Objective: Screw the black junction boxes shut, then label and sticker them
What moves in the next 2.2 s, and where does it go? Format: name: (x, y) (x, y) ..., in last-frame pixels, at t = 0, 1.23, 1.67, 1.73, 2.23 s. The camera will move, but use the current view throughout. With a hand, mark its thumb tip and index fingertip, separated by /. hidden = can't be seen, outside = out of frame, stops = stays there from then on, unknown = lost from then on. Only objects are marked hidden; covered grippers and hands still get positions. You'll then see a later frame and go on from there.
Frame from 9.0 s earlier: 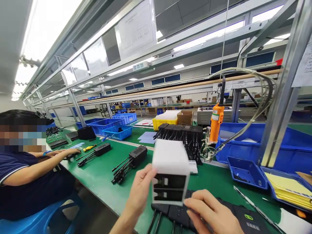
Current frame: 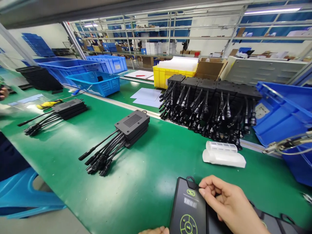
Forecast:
black and green panel sticker: (189, 211) (195, 219) stops
right hand: (200, 187)/(200, 194) outside outside outside outside

